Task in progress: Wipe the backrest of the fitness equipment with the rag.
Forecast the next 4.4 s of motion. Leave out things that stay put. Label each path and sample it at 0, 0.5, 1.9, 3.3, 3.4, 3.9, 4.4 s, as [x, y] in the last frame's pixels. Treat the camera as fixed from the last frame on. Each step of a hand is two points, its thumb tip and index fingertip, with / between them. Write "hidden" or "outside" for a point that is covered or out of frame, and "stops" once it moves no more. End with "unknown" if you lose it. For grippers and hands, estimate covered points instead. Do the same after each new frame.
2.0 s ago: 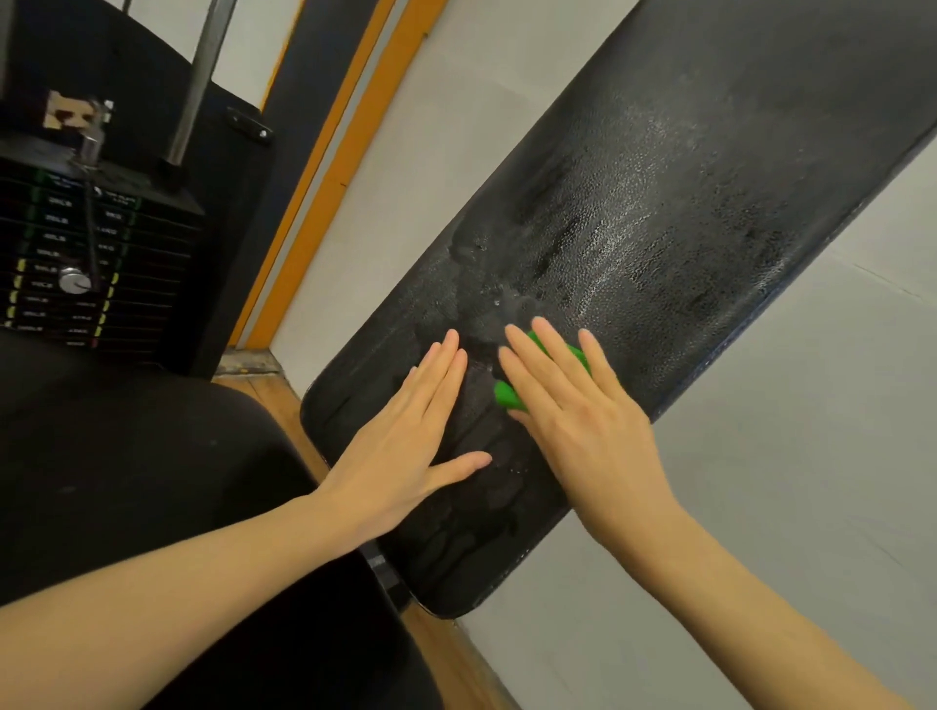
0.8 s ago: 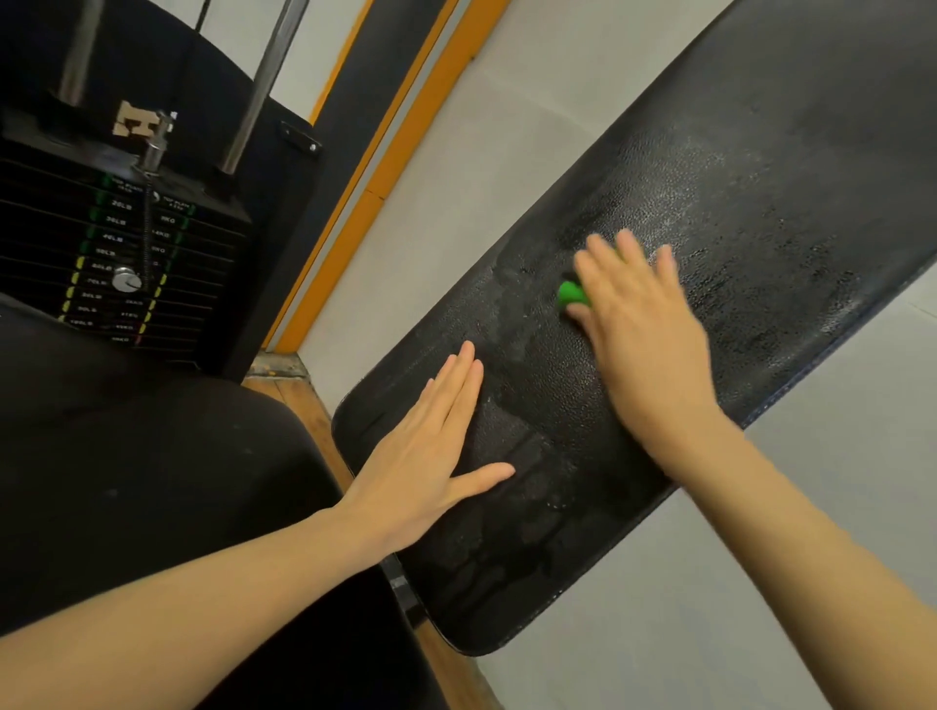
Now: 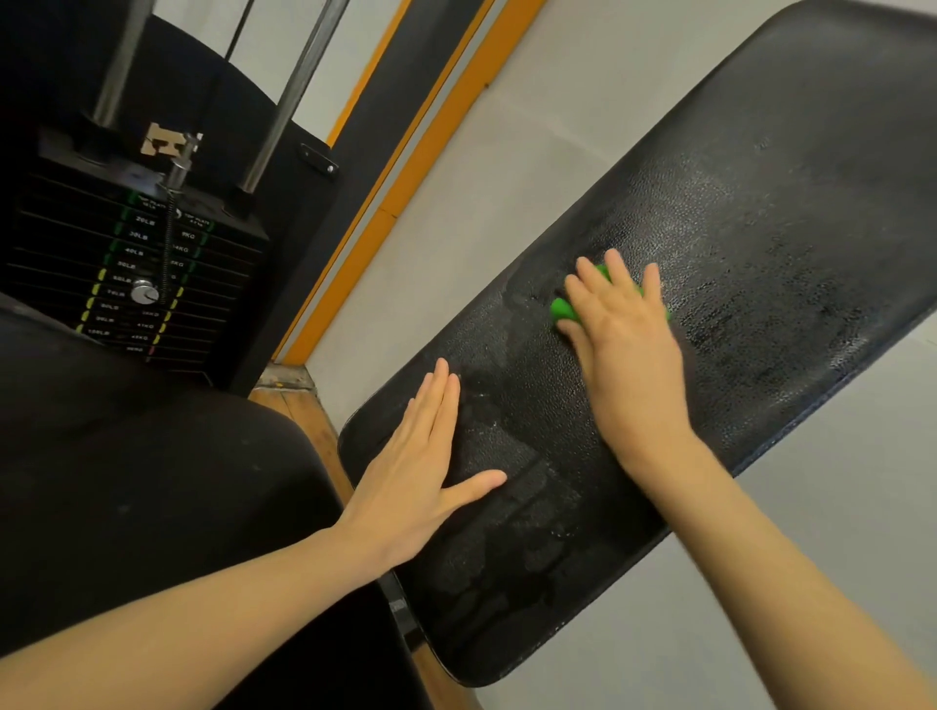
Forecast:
green rag: [608, 299] [517, 356] [502, 317] [477, 340] [504, 332] [540, 315] [454, 376]
left hand: [506, 474]/[455, 366] [503, 473]/[460, 362] [457, 419]/[448, 349] [443, 434]/[428, 367] [436, 443]/[419, 376] [434, 453]/[418, 381] [432, 456]/[415, 383]
right hand: [573, 326]/[583, 286] [494, 374]/[492, 336] [485, 341]/[483, 309] [462, 371]/[457, 325] [494, 359]/[490, 312] [519, 342]/[522, 295] [445, 411]/[434, 359]

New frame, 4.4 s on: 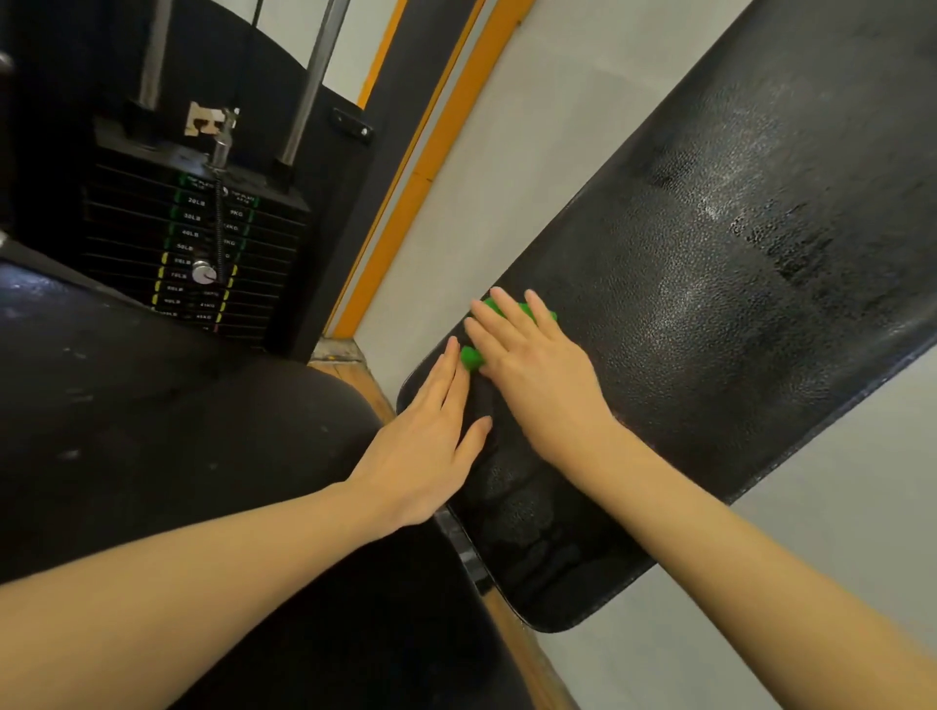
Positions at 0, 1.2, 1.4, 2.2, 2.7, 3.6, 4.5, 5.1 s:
green rag: [508, 332] [495, 320] [485, 318] [463, 329] [527, 323] [516, 387] [593, 366] [568, 418]
left hand: [492, 413]/[469, 341] [479, 437]/[458, 358] [469, 443]/[449, 368] [476, 449]/[455, 372] [479, 457]/[454, 375] [487, 486]/[469, 391] [488, 514]/[482, 408] [490, 513]/[482, 406]
right hand: [501, 369]/[487, 316] [492, 340]/[473, 288] [467, 340]/[459, 296] [432, 347]/[424, 308] [510, 352]/[512, 305] [507, 408]/[498, 361] [567, 400]/[573, 354] [560, 445]/[537, 400]

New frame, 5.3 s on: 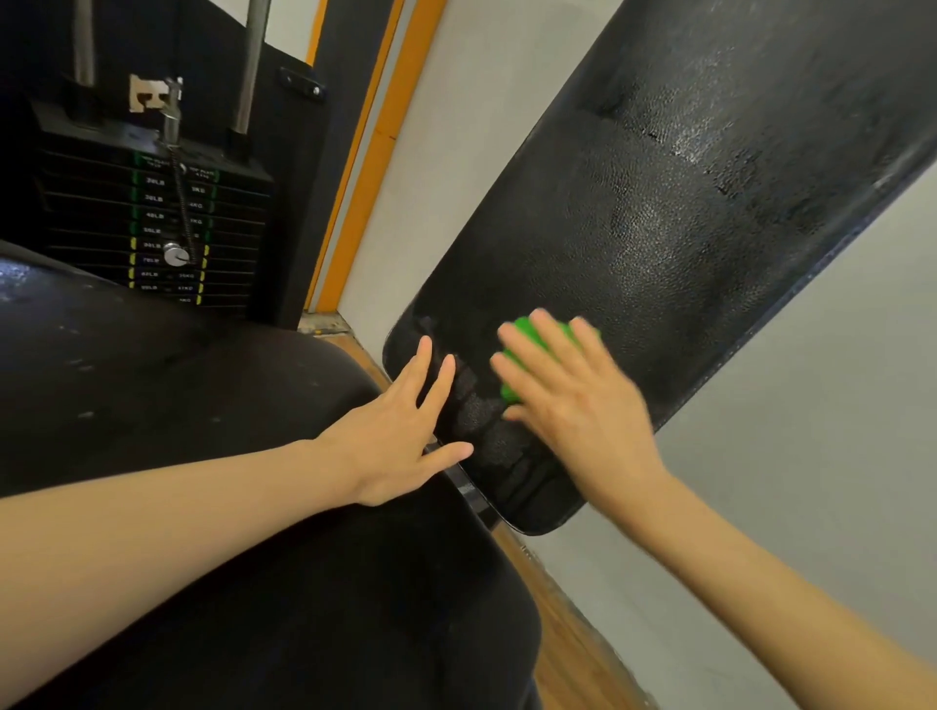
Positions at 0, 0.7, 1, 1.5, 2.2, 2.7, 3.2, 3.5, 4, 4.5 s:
green rag: [542, 357] [550, 396] [593, 350] [629, 373] [560, 480] [580, 463] [511, 453] [526, 477] [494, 446] [529, 383]
left hand: [476, 441]/[460, 349] [442, 482]/[462, 390] [444, 489]/[467, 401] [451, 506]/[479, 412] [448, 499]/[464, 416] [444, 497]/[459, 415] [443, 487]/[445, 404] [441, 490]/[446, 408] [434, 486]/[425, 416] [428, 483]/[419, 420]
right hand: [520, 397]/[512, 350] [532, 419]/[518, 379] [555, 380]/[559, 318] [585, 396]/[594, 349] [525, 497]/[516, 452] [569, 488]/[547, 443] [501, 484]/[479, 448] [527, 489]/[493, 462] [503, 477]/[469, 438] [518, 412]/[506, 370]

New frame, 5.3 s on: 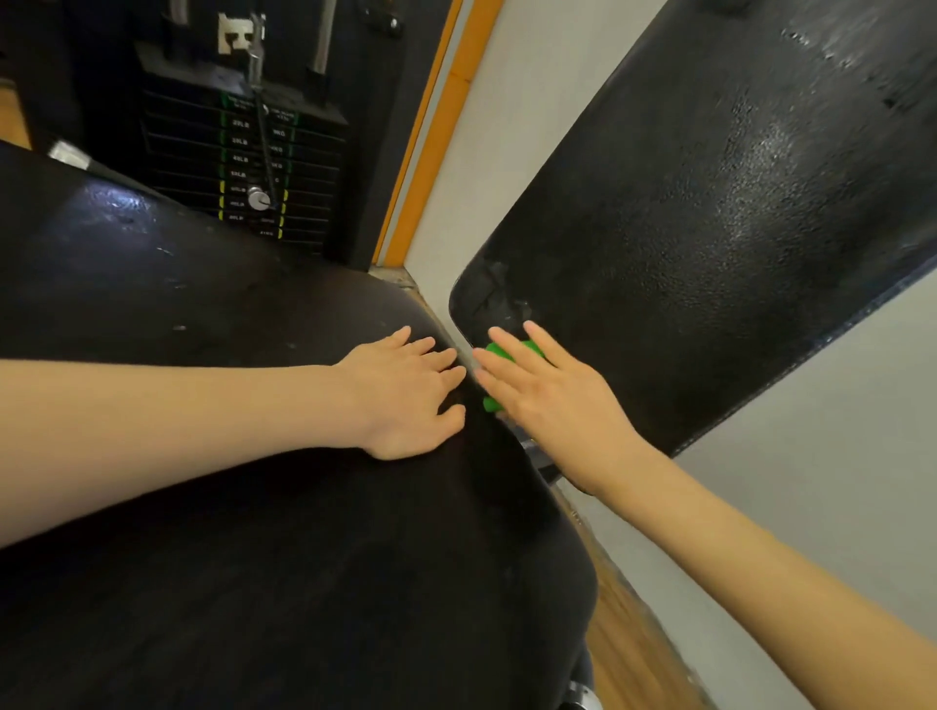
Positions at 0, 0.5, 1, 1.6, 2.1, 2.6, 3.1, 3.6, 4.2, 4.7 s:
green rag: [515, 373] [569, 309] [500, 336] [541, 307] [474, 303] [499, 320] [480, 282] [455, 291] [527, 315] [651, 357]
left hand: [471, 403]/[470, 359] [469, 404]/[471, 353] [470, 395]/[457, 333] [452, 355]/[440, 299] [451, 354]/[432, 300] [451, 351]/[430, 296] [450, 350]/[423, 288] [451, 348]/[423, 287] [441, 339]/[437, 276] [564, 315]/[587, 223]
right hand: [514, 400]/[475, 356] [560, 348]/[542, 296] [509, 358]/[462, 315] [559, 344]/[510, 289] [478, 332]/[431, 279] [520, 340]/[474, 305] [492, 300]/[453, 270] [437, 309]/[415, 280] [541, 349]/[487, 304] [647, 451]/[619, 356]

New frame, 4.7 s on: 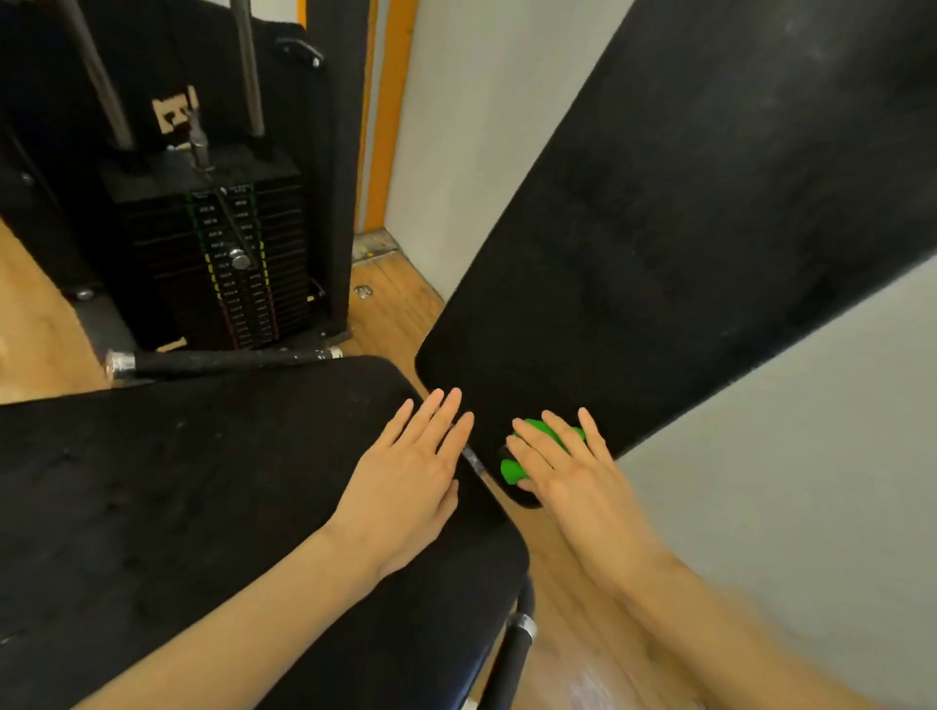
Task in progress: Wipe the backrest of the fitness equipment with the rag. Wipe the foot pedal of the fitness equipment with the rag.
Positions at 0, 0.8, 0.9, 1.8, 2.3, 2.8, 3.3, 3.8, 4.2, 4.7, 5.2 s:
green rag: [540, 451] outside outside hidden hidden hidden hidden hidden hidden hidden hidden
left hand: [467, 467]/[479, 395] outside outside unknown
right hand: [535, 517]/[517, 456] outside outside unknown

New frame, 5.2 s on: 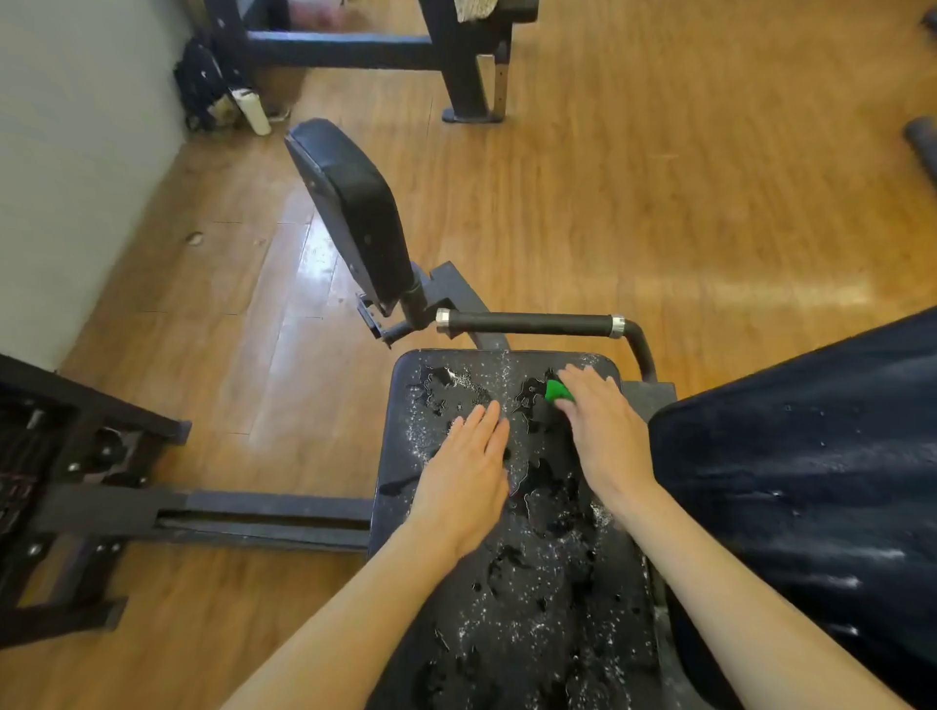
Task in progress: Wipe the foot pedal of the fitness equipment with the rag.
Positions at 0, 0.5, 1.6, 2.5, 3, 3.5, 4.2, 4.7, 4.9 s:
green rag: [580, 389] [579, 374] [589, 402] [603, 375] [599, 410] [588, 362] [557, 359] [550, 390] [544, 360]
left hand: [507, 456]/[507, 401] [499, 405]/[493, 362] [494, 409]/[488, 377] stops
right hand: [562, 399]/[561, 367] [544, 386]/[570, 353] [558, 408]/[573, 382] [578, 379]/[599, 355] [574, 416]/[589, 385] [562, 360]/[572, 339] [533, 359]/[542, 336] [526, 397]/[530, 365] [520, 362]/[526, 338]

